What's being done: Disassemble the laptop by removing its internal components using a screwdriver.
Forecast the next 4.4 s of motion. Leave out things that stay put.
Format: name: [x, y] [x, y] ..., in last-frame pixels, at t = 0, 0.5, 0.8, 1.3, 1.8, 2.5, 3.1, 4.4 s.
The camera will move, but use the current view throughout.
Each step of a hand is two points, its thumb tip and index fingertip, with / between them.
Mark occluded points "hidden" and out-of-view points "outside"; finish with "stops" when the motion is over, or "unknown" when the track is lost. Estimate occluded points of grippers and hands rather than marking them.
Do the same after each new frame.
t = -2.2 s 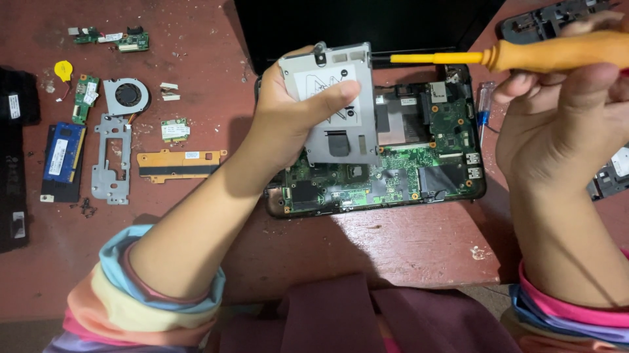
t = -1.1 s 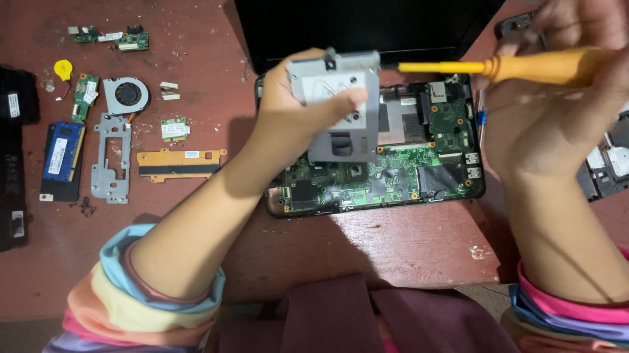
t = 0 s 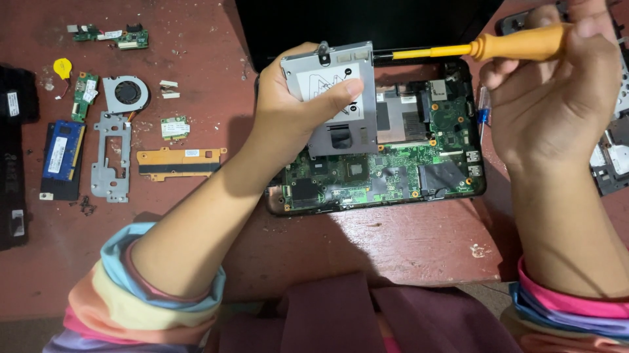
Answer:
right hand: [572, 32]/outside [612, 18]/[562, 9] [580, 18]/outside [617, 22]/[581, 4] [575, 45]/outside [553, 51]/outside [573, 23]/outside [591, 22]/[581, 3]

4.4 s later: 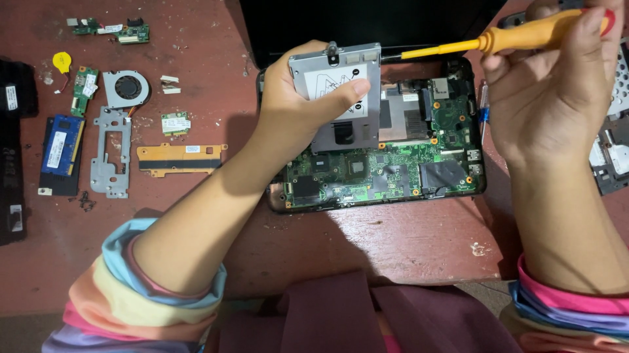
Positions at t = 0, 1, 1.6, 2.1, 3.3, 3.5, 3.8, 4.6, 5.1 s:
yellow screwdriver with red cap: [509, 38] [488, 47] [514, 32] [518, 29] [490, 39] [487, 36] [477, 39] [482, 35] [473, 94]
hard drive in metal caddy: [339, 98] [338, 124] [337, 116] [337, 122] outside outside outside outside outside
left hand: [364, 84]/[349, 73] [355, 95]/[381, 53] [360, 86]/[381, 91] [364, 94]/[372, 101] outside outside outside outside [338, 88]/[344, 90]
right hand: [596, 19]/[586, 0] [535, 47]/[565, 9] [567, 31]/[580, 9] [567, 31]/outside [529, 33]/outside [527, 29]/outside [515, 37]/outside [526, 28]/outside [439, 57]/[430, 46]

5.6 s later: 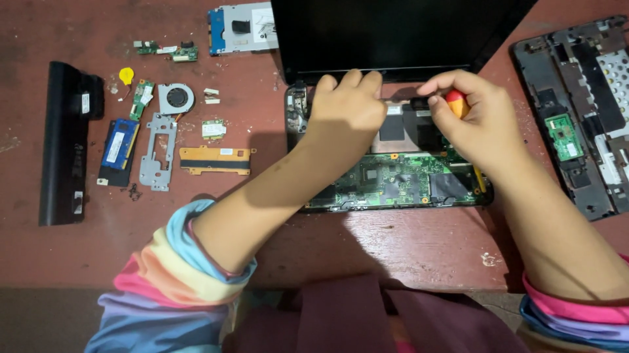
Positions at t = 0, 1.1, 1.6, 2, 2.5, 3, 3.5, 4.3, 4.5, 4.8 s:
yellow screwdriver with red cap: [465, 127] [463, 129] [464, 128] [480, 120] [481, 122] stops
left hand: [358, 111]/[366, 118] [217, 58]/[213, 61] [220, 0]/[209, 26] [390, 93]/[385, 105] [403, 99]/[397, 99] [391, 109]/[398, 99] [393, 92]/[392, 98] [383, 117]/[391, 103] [377, 115]/[387, 107] [389, 95]/[388, 102]
right hand: [433, 100]/[423, 94] [432, 99]/[421, 95] [433, 96]/[425, 94] [452, 79]/[450, 74] [455, 74]/[457, 70] stops

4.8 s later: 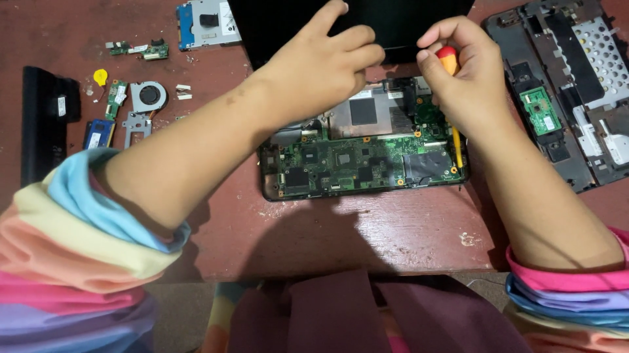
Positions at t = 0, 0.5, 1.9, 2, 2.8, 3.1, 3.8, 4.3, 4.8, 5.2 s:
yellow screwdriver with red cap: [451, 96] [450, 98] [449, 92] [450, 93] [448, 93] [492, 92] [420, 88] [324, 69] [317, 76] [310, 105]
left hand: [359, 73]/[359, 80] [352, 89]/[361, 84] [189, 57]/[189, 55] [189, 57]/[191, 52] [325, 140]/[315, 114] [325, 134]/[320, 115] [294, 121]/[307, 131] [295, 173]/[300, 129] [289, 177]/[302, 126] [289, 179]/[299, 130]
right hand: [421, 50]/[423, 45] [421, 51]/[422, 45] [422, 49]/[422, 44] [421, 48]/[422, 43] [438, 92]/[429, 41] [480, 84]/[489, 45] [427, 87]/[409, 72] [325, 83]/[345, 12] [318, 89]/[341, 36] [291, 130]/[312, 75]

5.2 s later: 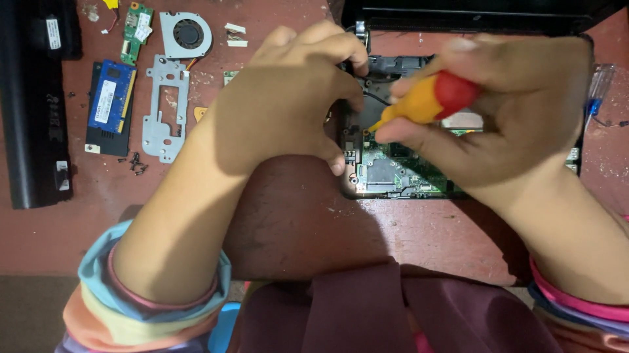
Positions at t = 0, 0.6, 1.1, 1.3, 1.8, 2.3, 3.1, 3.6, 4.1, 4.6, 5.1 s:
yellow screwdriver with red cap: [413, 106] [425, 99] [426, 85] [438, 98] [434, 96] [440, 96] [427, 82] [433, 106] [431, 97] [429, 93] [436, 103]
left hand: [333, 179]/[353, 118] [335, 173]/[357, 112] [336, 174]/[357, 115] [335, 174]/[354, 115] [334, 172]/[359, 110] [335, 174]/[357, 111] [335, 174]/[356, 113] [336, 175]/[359, 114] [333, 175]/[357, 114] [363, 158]/[349, 119] [361, 153]/[351, 119]
right hand: [374, 135]/[427, 62] [395, 116]/[454, 70] [411, 93]/[453, 51] [412, 111]/[478, 80] [418, 98]/[454, 52] [430, 109]/[481, 69] [459, 73]/[455, 42] [414, 108]/[459, 60] [436, 102]/[456, 64] [424, 94]/[430, 56] [430, 100]/[468, 70]

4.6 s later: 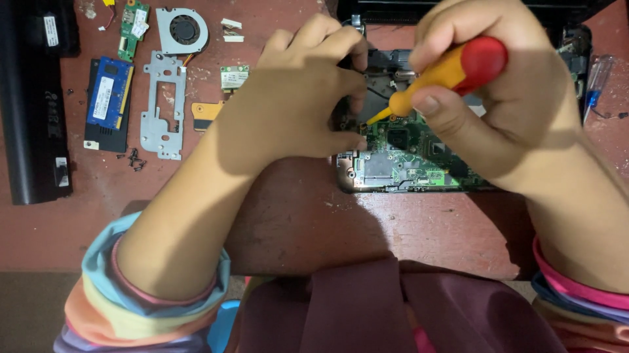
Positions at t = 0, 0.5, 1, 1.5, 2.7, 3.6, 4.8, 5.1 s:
yellow screwdriver with red cap: [425, 86] [432, 96] [431, 73] [418, 76] [427, 94] [564, 82] [571, 91] [562, 89]
left hand: [361, 154]/[347, 115] [359, 149]/[349, 115] [358, 148]/[355, 120] [352, 147]/[360, 124] [350, 125]/[359, 128] [350, 118]/[358, 130] [383, 147]/[394, 144] [210, 171]/[233, 162]
right hand: [420, 87]/[426, 48] [425, 92]/[463, 61] [448, 78]/[456, 38] [427, 86]/[430, 6] [415, 96]/[448, 63] [616, 59]/[584, 64] [628, 62]/outside [621, 59]/outside

